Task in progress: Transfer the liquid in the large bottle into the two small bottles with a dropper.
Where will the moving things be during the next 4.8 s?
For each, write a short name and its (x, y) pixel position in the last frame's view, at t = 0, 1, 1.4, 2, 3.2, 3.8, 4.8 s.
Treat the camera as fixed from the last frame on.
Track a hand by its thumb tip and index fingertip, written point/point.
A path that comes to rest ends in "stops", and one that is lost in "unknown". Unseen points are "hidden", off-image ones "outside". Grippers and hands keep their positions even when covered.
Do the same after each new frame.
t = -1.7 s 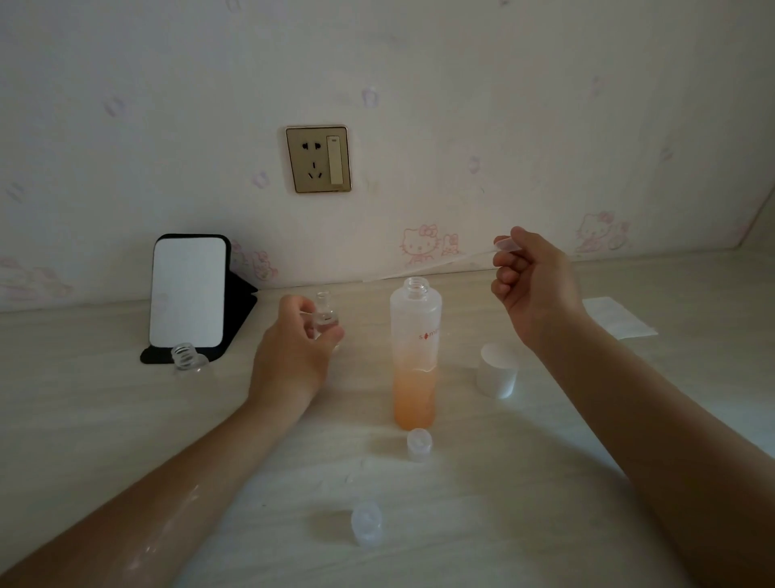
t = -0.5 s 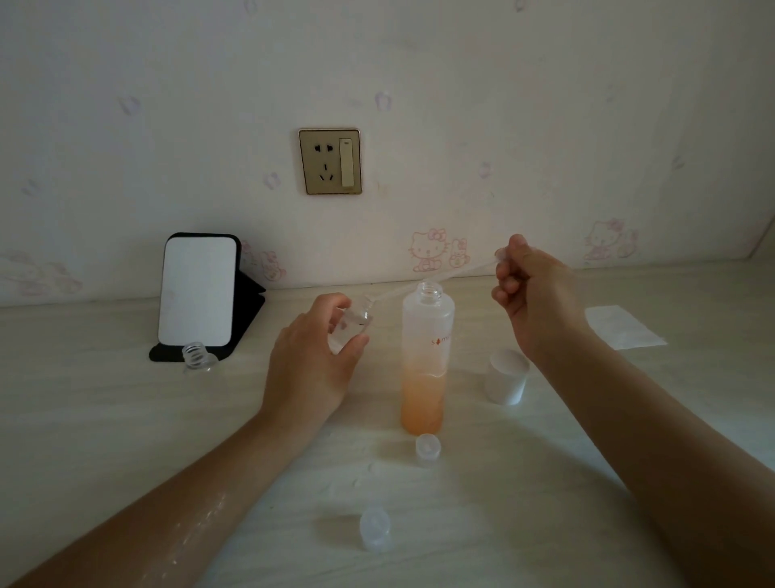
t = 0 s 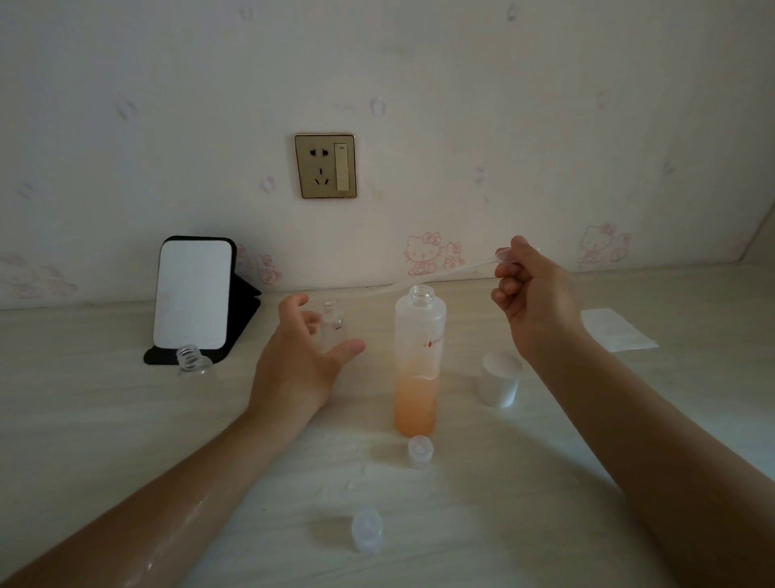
large frosted orange bottle: (418, 364) (348, 334) (346, 343) (360, 359) (353, 354) (388, 358) (397, 364)
clear plastic dropper: (448, 272) (471, 263) (469, 267) (437, 298) (439, 283) (462, 265) (437, 275)
left hand: (357, 335)/(308, 298) (382, 335)/(374, 300) (376, 351)/(370, 309) (393, 371)/(385, 321) (385, 363)/(380, 314) (418, 366)/(394, 325) (354, 342)/(338, 322)
right hand: (509, 241)/(500, 255) (533, 233)/(533, 250) (535, 234)/(534, 253) (458, 257)/(452, 276) (483, 241)/(475, 255) (520, 240)/(510, 252) (501, 244)/(491, 256)

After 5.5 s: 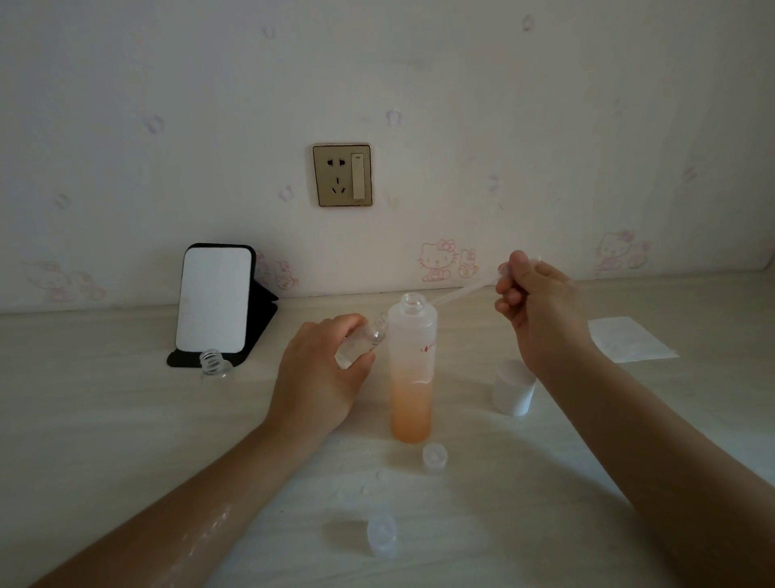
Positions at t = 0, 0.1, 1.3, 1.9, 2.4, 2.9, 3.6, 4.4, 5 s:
large frosted orange bottle: (412, 371) (412, 371) (413, 369) (358, 363) (369, 361) (375, 359) (374, 356) (294, 307) (300, 322)
clear plastic dropper: (458, 293) (461, 295) (472, 274) (480, 267) (456, 298) (434, 317) (438, 305) (457, 277) (441, 294)
small clear bottle: (361, 341) (362, 341) (338, 332) stops
left hand: (365, 350)/(363, 325) (367, 351)/(364, 323) (435, 371)/(414, 322) (375, 347)/(380, 320) (396, 372)/(401, 332) (406, 374)/(405, 331) (402, 370)/(400, 323) (304, 298)/(296, 282) (312, 309)/(292, 292)
right hand: (511, 254)/(501, 269) (513, 255)/(504, 269) (531, 244)/(522, 260) (542, 240)/(536, 257) (500, 250)/(492, 269) (447, 284)/(443, 302) (465, 266)/(455, 285) (527, 248)/(519, 259) (506, 253)/(496, 267)

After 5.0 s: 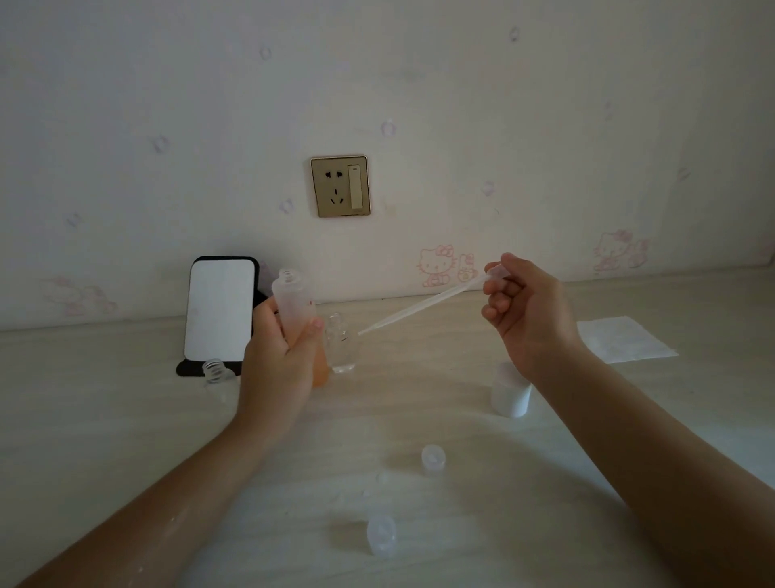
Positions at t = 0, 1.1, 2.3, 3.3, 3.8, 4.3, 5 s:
large frosted orange bottle: (302, 330) (300, 328) (300, 328) (300, 328) (302, 327) (304, 337) (325, 347)
clear plastic dropper: (437, 299) (428, 308) (412, 335) (425, 314) (425, 306) (449, 275) (408, 307)
small clear bottle: (224, 388) (307, 388) (325, 400) (324, 417) stops
left hand: (313, 318)/(294, 301) (332, 401)/(315, 378) (359, 419)/(316, 398) (284, 357)/(272, 369) (330, 348)/(308, 324) (311, 361)/(305, 329) (324, 370)/(315, 333)
right hand: (499, 258)/(490, 271) (489, 261)/(483, 278) (458, 274)/(458, 292) (480, 261)/(473, 280) (487, 259)/(477, 276) (506, 247)/(502, 262) (449, 276)/(442, 288)

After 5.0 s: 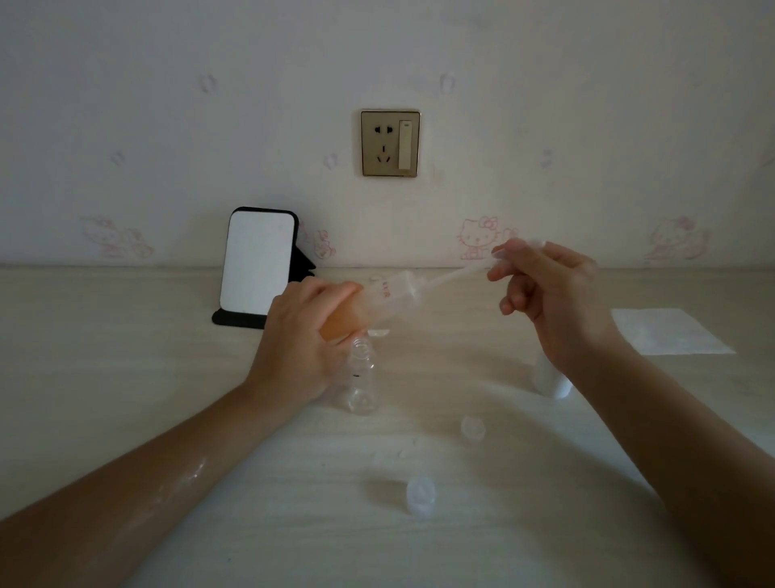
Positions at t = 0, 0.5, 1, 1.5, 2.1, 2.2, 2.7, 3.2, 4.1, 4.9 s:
large frosted orange bottle: (364, 308) (373, 310) (372, 307) (358, 299) (326, 288) stops
clear plastic dropper: (458, 274) (440, 295) (445, 288) (474, 252) (462, 262) (463, 262) (461, 265) (452, 278) (453, 283) (459, 279)
small clear bottle: (361, 377) (361, 377) (361, 377) (361, 377) (361, 377) (361, 377) (360, 378) (342, 346) (338, 354) (376, 398)
left hand: (362, 332)/(354, 293) (364, 337)/(361, 293) (368, 335)/(359, 291) (355, 323)/(343, 284) (343, 307)/(332, 291) (342, 299)/(320, 278) (380, 410)/(371, 347) (363, 373)/(360, 338) (364, 375)/(360, 342) (302, 287)/(290, 279)
right hand: (506, 244)/(497, 256) (472, 271)/(463, 285) (476, 263)/(466, 277) (540, 225)/(530, 238) (537, 234)/(527, 247) (538, 233)/(526, 247) (536, 235)/(527, 248) (532, 235)/(523, 250) (529, 233)/(528, 258) (535, 233)/(527, 254)

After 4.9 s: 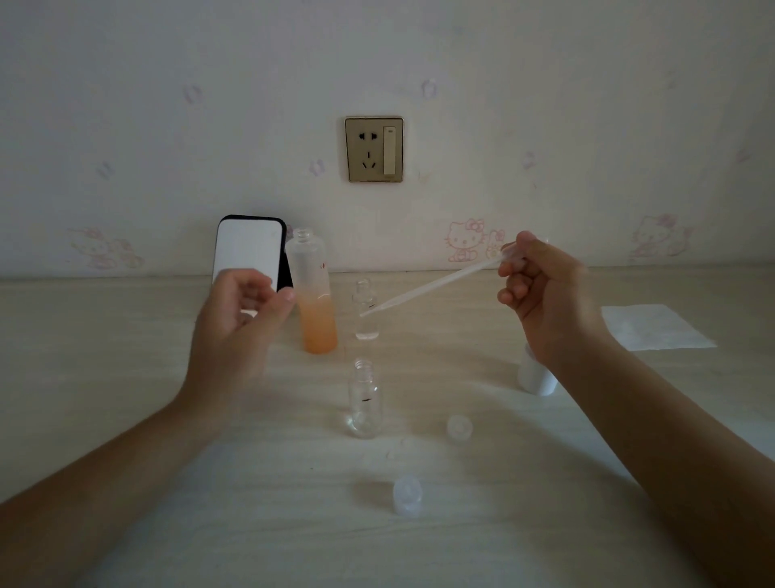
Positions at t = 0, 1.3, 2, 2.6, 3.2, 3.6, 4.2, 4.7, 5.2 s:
large frosted orange bottle: (312, 292) (340, 321) (355, 328) (358, 328) (353, 323) (313, 296) stops
clear plastic dropper: (443, 281) (470, 260) (425, 297) (422, 299) (428, 285) (453, 248) (444, 265) (448, 277) (447, 285)
small clear bottle: (364, 400) (364, 400) (364, 400) (364, 400) (364, 400) (364, 400) (364, 400) (365, 400) (334, 368)
left hand: (287, 293)/(276, 286) (342, 344)/(338, 297) (354, 355)/(348, 311) (355, 355)/(349, 310) (353, 352)/(346, 308) (330, 319)/(317, 294) (255, 283)/(253, 277) (381, 427)/(373, 372) (345, 391)/(336, 375)
right hand: (516, 235)/(508, 256) (547, 224)/(536, 240) (452, 274)/(447, 291) (444, 279)/(439, 292) (469, 258)/(460, 268) (534, 228)/(530, 239) (522, 234)/(515, 245) (519, 235)/(515, 251) (518, 235)/(515, 252)

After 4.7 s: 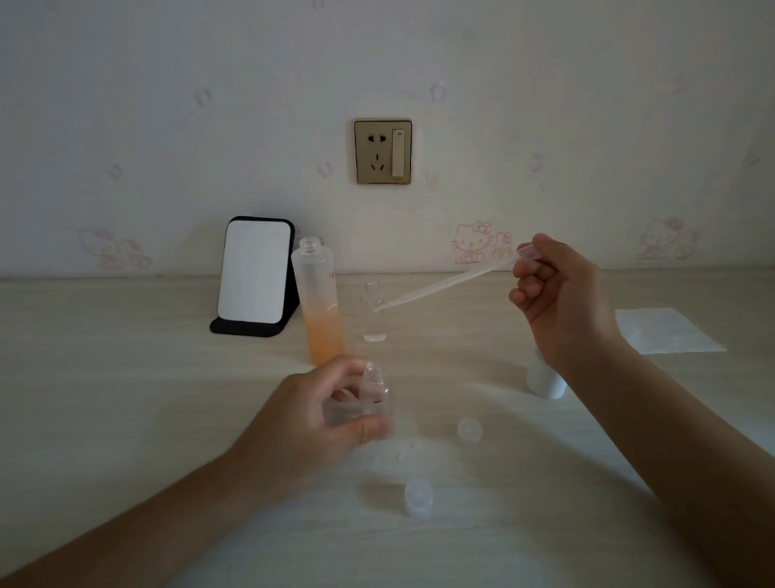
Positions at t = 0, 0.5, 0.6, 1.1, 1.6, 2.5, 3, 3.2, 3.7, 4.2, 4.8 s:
large frosted orange bottle: (320, 303) (320, 303) (320, 303) (320, 303) (320, 303) (321, 303) (322, 308) (324, 307) (329, 314) (333, 317) (344, 325)
clear plastic dropper: (458, 279) (456, 288) (456, 289) (449, 304) (460, 282) (448, 288) (443, 282) (455, 265) (460, 259) (466, 259) (445, 283)
small clear bottle: (374, 401) (343, 369) (344, 370) (348, 382) (338, 371) (372, 406) stops
left hand: (392, 429)/(383, 374) (355, 393)/(346, 376) (356, 394)/(345, 379) (366, 405)/(373, 380) (367, 396)/(358, 362) (326, 312)/(300, 281) (337, 333)/(331, 293) (333, 334)/(326, 291) (331, 340)/(330, 295) (334, 343)/(331, 296) (342, 350)/(337, 305)
right hand: (529, 238)/(526, 254) (528, 238)/(525, 255) (524, 240)/(520, 256) (510, 239)/(508, 255) (533, 233)/(529, 249) (521, 242)/(509, 256) (518, 244)/(506, 255) (536, 234)/(526, 245) (543, 231)/(532, 240) (549, 231)/(539, 237) (494, 254)/(484, 261)

